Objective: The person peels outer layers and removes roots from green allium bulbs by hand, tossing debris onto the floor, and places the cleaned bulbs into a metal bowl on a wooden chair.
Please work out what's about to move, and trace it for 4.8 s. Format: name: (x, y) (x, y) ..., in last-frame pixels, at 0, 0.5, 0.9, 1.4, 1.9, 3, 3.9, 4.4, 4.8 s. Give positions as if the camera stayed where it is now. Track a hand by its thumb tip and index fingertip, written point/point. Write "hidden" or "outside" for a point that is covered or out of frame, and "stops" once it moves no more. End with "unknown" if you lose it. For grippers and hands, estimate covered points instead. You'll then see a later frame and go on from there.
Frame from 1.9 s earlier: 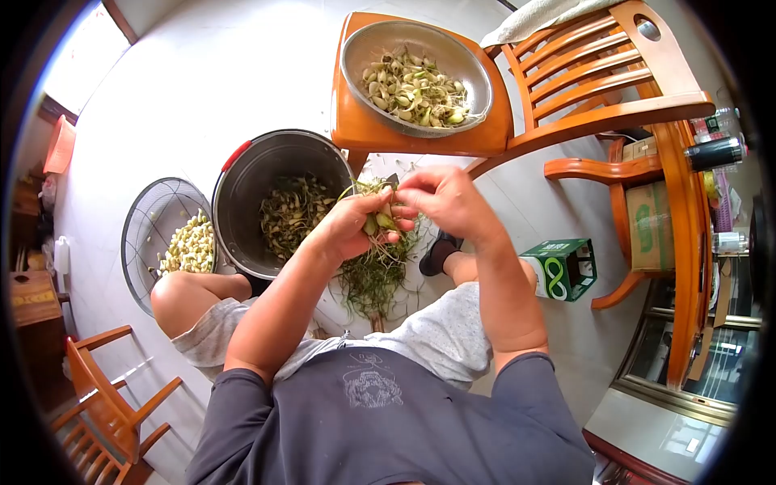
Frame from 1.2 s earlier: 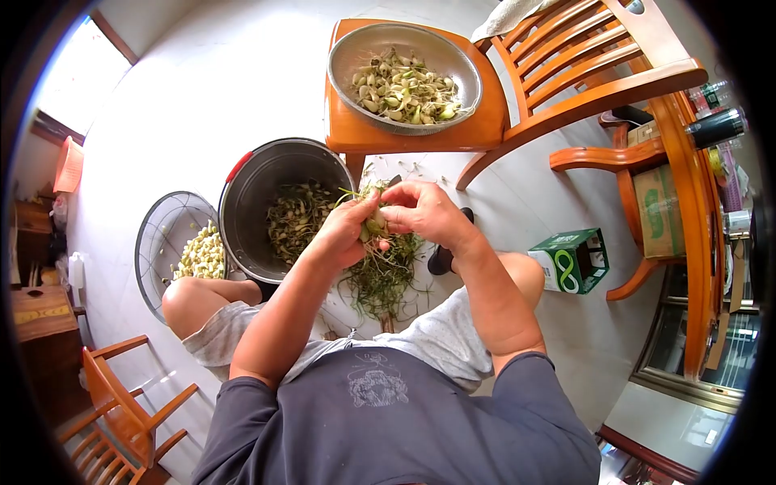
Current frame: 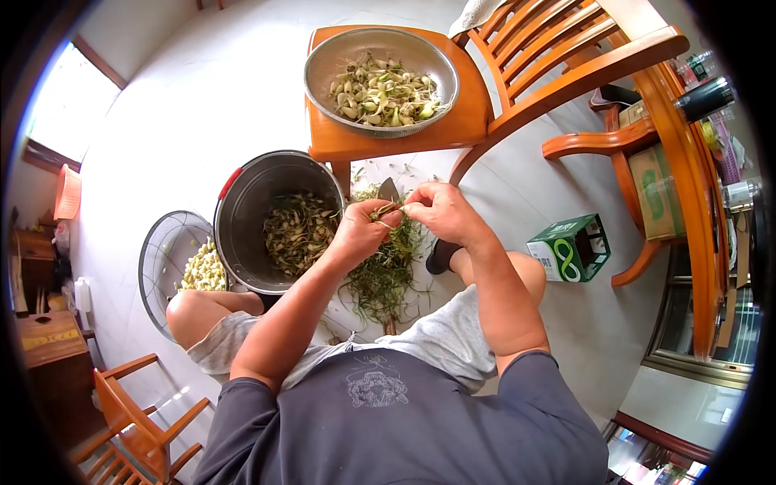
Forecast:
small bunch of green allium bulbs: (378, 218) (365, 225) (373, 239) (358, 235) (365, 222) (372, 244) (372, 244) (374, 248) (374, 257)
left hand: (401, 213)/(402, 212) (375, 216)/(376, 223) (370, 210)/(387, 219) (361, 195)/(378, 207) (383, 218)/(385, 223) (372, 224)/(382, 235) (376, 226)/(389, 234) (386, 236)/(389, 243) (379, 242)/(385, 249)
right hand: (411, 208)/(412, 209) (416, 191)/(418, 194) (401, 139)/(402, 133) (385, 214)/(387, 214) (392, 205)/(391, 202) (418, 102)/(419, 89) (379, 215)/(382, 215) (385, 215)/(395, 220) (411, 148)/(405, 154)

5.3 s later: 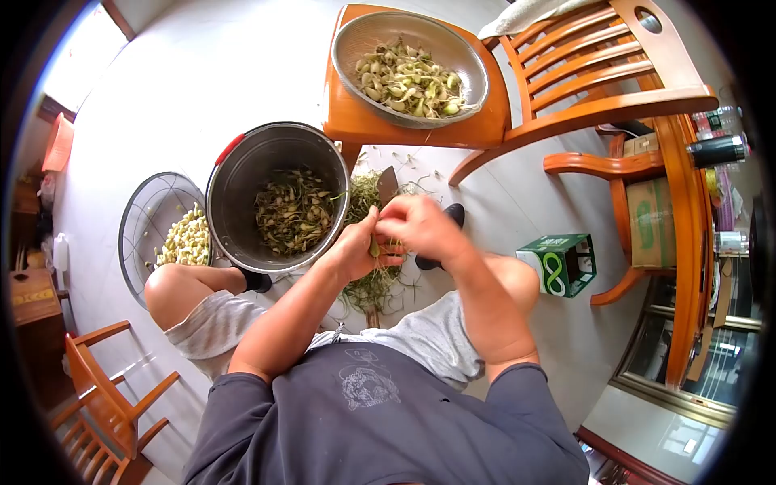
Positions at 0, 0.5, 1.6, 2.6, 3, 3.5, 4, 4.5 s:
single green allium bulb: hidden hidden (405, 240) (392, 236) (388, 238) (440, 202) hidden hidden
left hand: (373, 207)/(398, 226) (365, 194)/(403, 213) (396, 248)/(397, 237) (388, 237)/(388, 241) (381, 240)/(381, 238) (351, 281)/(350, 279) (353, 285)/(355, 279) (307, 302)/(307, 295)
right hand: (383, 226)/(386, 221) (383, 232)/(382, 219) (407, 243)/(409, 240) (394, 235)/(399, 233) (391, 234)/(394, 236) (451, 199)/(443, 196) (415, 96)/(431, 107) (301, 231)/(298, 222)

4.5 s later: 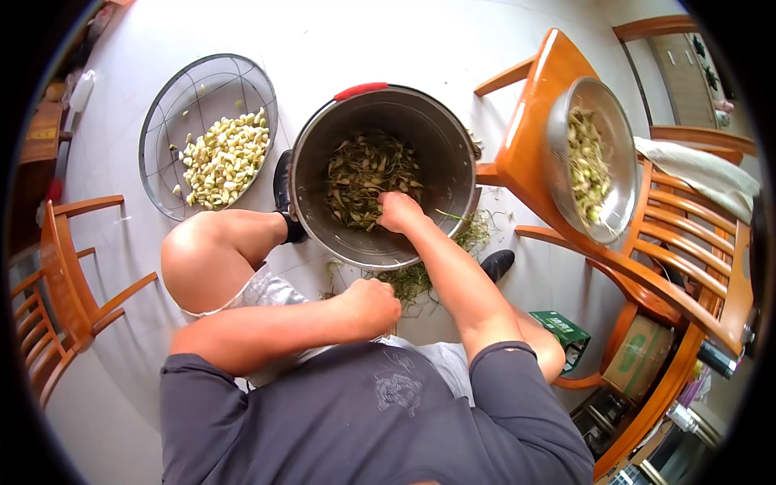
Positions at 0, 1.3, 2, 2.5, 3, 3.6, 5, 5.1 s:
bunch of allium bulbs with long stems and roots: (378, 196) (417, 187) (429, 194) (420, 194) (458, 188) (448, 193) (428, 209) (430, 212)
left hand: (379, 320)/(380, 309) (376, 261)/(367, 245) (388, 212)/(393, 159) (405, 201)/(414, 185) (396, 188)/(411, 171) (406, 178)/(416, 183) (442, 195)/(435, 195) (447, 198)/(439, 190)
right hand: (383, 218)/(382, 204) (442, 190)/(440, 169) (445, 203)/(437, 184) (440, 203)/(435, 179) (463, 195)/(458, 170) (468, 187)/(453, 170) (459, 167)/(413, 173) (464, 167)/(415, 175)

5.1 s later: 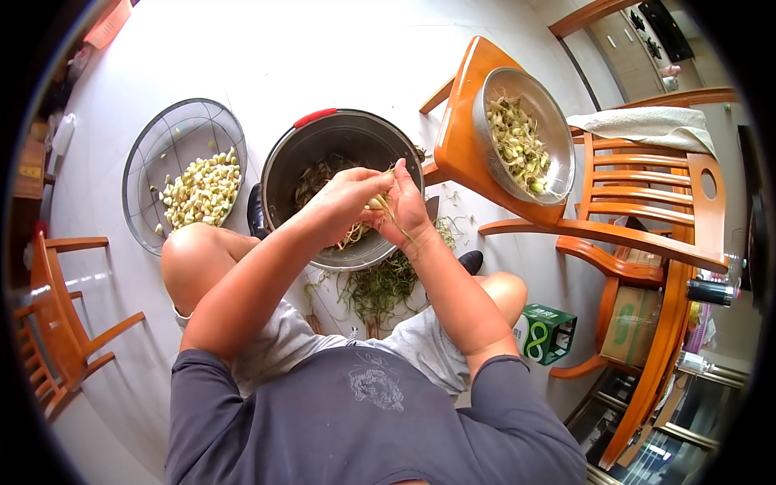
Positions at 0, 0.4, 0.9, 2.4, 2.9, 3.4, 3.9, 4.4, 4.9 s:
bunch of allium bulbs with long stems and roots: (381, 201) (388, 205) (388, 204) (419, 196) (408, 198) (439, 216) (468, 260) (474, 267) (473, 283)
left hand: (389, 181)/(384, 181) (381, 193)/(383, 175) (350, 140)/(351, 140) (380, 171)/(384, 172) (390, 196)/(397, 187) (386, 188)/(381, 177) (432, 255)/(444, 241) (437, 245)/(434, 249) (452, 273)/(463, 262)
right hand: (402, 159)/(363, 172) (392, 174)/(378, 178) (383, 194)/(381, 181) (417, 180)/(410, 173) (392, 185)/(397, 185) (435, 201)/(431, 203) (458, 255)/(454, 251) (455, 265)/(456, 261) (461, 292)/(462, 288)

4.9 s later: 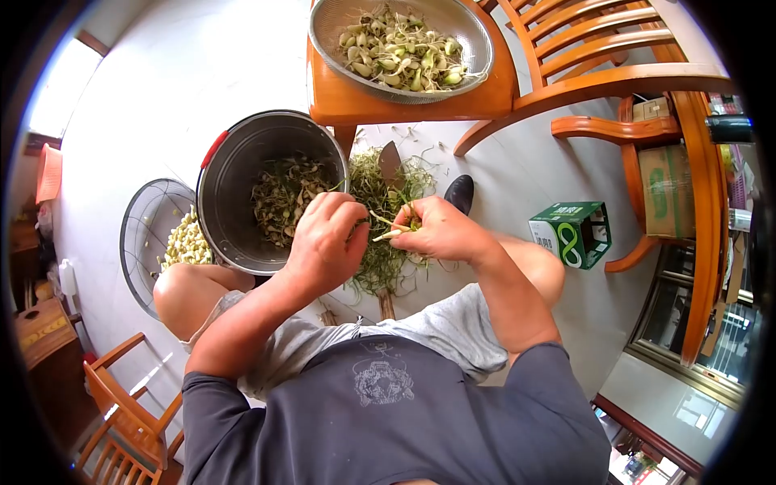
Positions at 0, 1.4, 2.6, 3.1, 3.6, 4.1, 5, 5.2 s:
bunch of allium bulbs with long stems and roots: (409, 226) (400, 219) (460, 193) (443, 187) (435, 184) (437, 185) (443, 193) (463, 175)
left hand: (364, 229)/(366, 212) (382, 228)/(383, 221) (415, 73)/(402, 92) (411, 188)/(406, 192) (389, 166)/(393, 174) (390, 184)/(399, 168) (384, 178)/(385, 177) (392, 200)/(391, 207)
right hand: (394, 242)/(401, 236) (380, 241)/(386, 230) (448, 162)/(443, 171) (437, 157)/(430, 163) (407, 181)/(402, 180) (407, 192)/(409, 185) (422, 196)/(424, 191) (432, 176)/(434, 176)

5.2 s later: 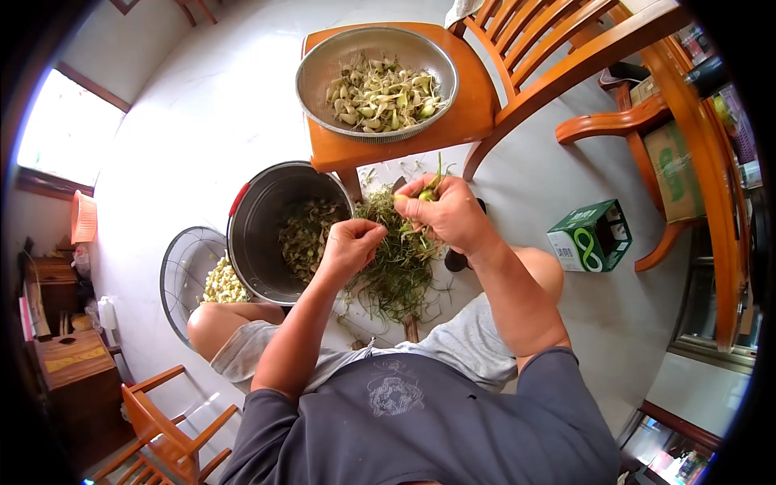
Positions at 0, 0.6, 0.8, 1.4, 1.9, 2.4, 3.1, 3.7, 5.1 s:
bunch of allium bulbs with long stems and roots: (427, 196) (446, 127) (447, 163) (441, 182) (474, 163) (420, 189) (406, 208) (419, 202) (414, 194)
left hand: (383, 229)/(384, 235) (369, 244)/(372, 250) (392, 254)/(386, 232) (441, 227)/(441, 224) (409, 274)/(403, 269) (404, 198)/(405, 185) (395, 206)/(386, 205) (381, 208)/(379, 208) (385, 207)/(387, 206)
right hand: (400, 202)/(402, 202) (436, 101)/(425, 101) (441, 131)/(422, 141) (440, 147)/(421, 158) (476, 133)/(461, 143) (437, 153)/(405, 173) (405, 176)/(393, 194) (403, 186)/(400, 191) (396, 190)/(401, 191)

